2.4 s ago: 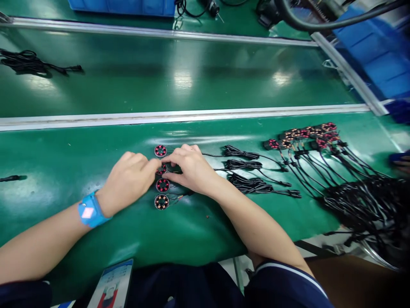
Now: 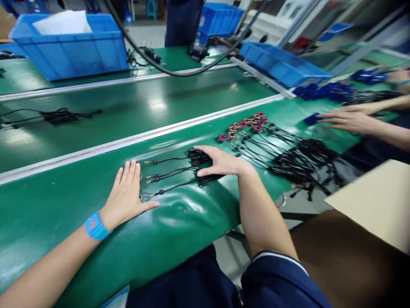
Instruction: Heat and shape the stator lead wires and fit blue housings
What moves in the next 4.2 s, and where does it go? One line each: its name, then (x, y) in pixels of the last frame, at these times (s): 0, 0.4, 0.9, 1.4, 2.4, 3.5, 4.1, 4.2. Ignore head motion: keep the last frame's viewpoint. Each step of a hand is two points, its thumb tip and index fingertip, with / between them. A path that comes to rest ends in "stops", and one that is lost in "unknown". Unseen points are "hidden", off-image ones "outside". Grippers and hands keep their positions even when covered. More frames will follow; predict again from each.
bunch of four stators with black cables: (195, 167) (206, 184) (248, 172) (252, 160) stops
copper-wound stator with black cable: (51, 113) (51, 113) (51, 113) (51, 113) (51, 113) (90, 99) (104, 105) (119, 109)
red-wound stator with black cable: (51, 119) (51, 119) (51, 119) (51, 119) (51, 119) (95, 103) (105, 111) (119, 114)
left hand: (159, 203)/(139, 164) (155, 198)/(151, 161) (209, 165)/(207, 130) (184, 208)/(187, 176) (183, 225)/(185, 188) (188, 194)/(192, 186) (175, 209)/(175, 188) (157, 174)/(156, 166)
right hand: (197, 175)/(194, 148) (204, 195)/(211, 170) (250, 190)/(273, 175) (257, 171)/(269, 156) (202, 121)/(209, 111) (119, 110)/(118, 106) (133, 123)/(133, 114) (143, 128)/(147, 117)

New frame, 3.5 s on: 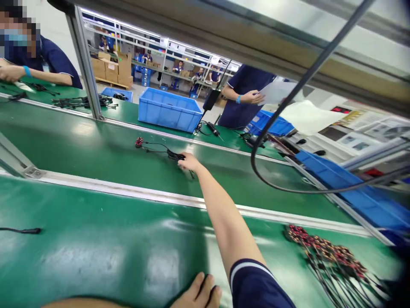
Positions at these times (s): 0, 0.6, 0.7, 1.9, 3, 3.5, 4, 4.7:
copper-wound stator with black cable: (172, 153) (201, 183) (217, 197) (246, 272) (237, 267) stops
red-wound stator with black cable: (172, 157) (205, 194) (225, 211) (255, 296) (244, 295) (242, 293) (239, 291) (240, 284)
left hand: outside outside/(215, 307) (198, 267)/(200, 253) (168, 269)/(166, 243) (166, 278)/(167, 265) (168, 281)/(168, 270) (167, 288)/(167, 274) (169, 248)/(173, 229)
right hand: (176, 161)/(176, 156) (194, 188)/(196, 178) (204, 200)/(208, 189) (273, 300)/(264, 278) (170, 277)/(171, 249) (179, 276)/(178, 276) (179, 273)/(173, 263) (176, 255)/(174, 237)

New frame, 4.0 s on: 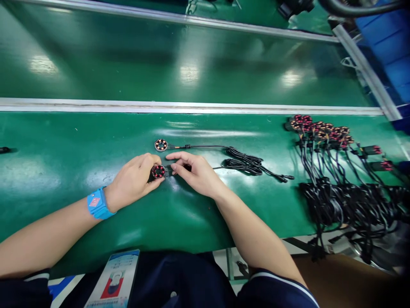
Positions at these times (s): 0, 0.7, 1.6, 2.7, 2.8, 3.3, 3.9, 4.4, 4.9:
red-wound stator with coiled black cable: hidden hidden hidden hidden hidden hidden (38, 166) (29, 172) (79, 181)
left hand: (162, 175)/(159, 167) (161, 151)/(161, 134) (163, 161)/(160, 157) (167, 153)/(169, 154) (168, 153)/(169, 153) (170, 152)/(168, 153) (158, 166)/(156, 170) (45, 180)/(24, 167) (12, 166)/outside
right hand: (172, 166)/(166, 160) (169, 156)/(165, 143) (176, 151)/(171, 138) (174, 153)/(177, 134) (174, 153)/(176, 134) (176, 154)/(174, 136) (235, 166)/(242, 161) (208, 179)/(207, 170) (86, 227)/(85, 192)

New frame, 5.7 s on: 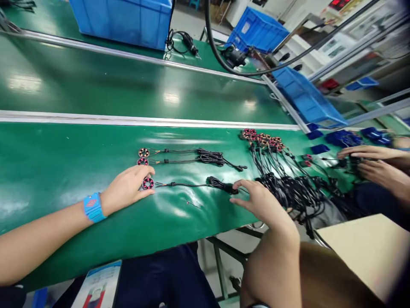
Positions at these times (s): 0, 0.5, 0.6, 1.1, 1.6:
red-wound stator with coiled black cable: (213, 182) (199, 175) (196, 173) (193, 172) (196, 174)
left hand: (155, 191)/(152, 176) (146, 185)/(149, 174) (146, 185)/(149, 174) (149, 187)/(154, 175) (147, 186)/(146, 182)
right hand: (235, 195)/(237, 192) (152, 179)/(154, 186) (155, 181)/(157, 185) (158, 175)/(160, 181) (162, 178)/(155, 167)

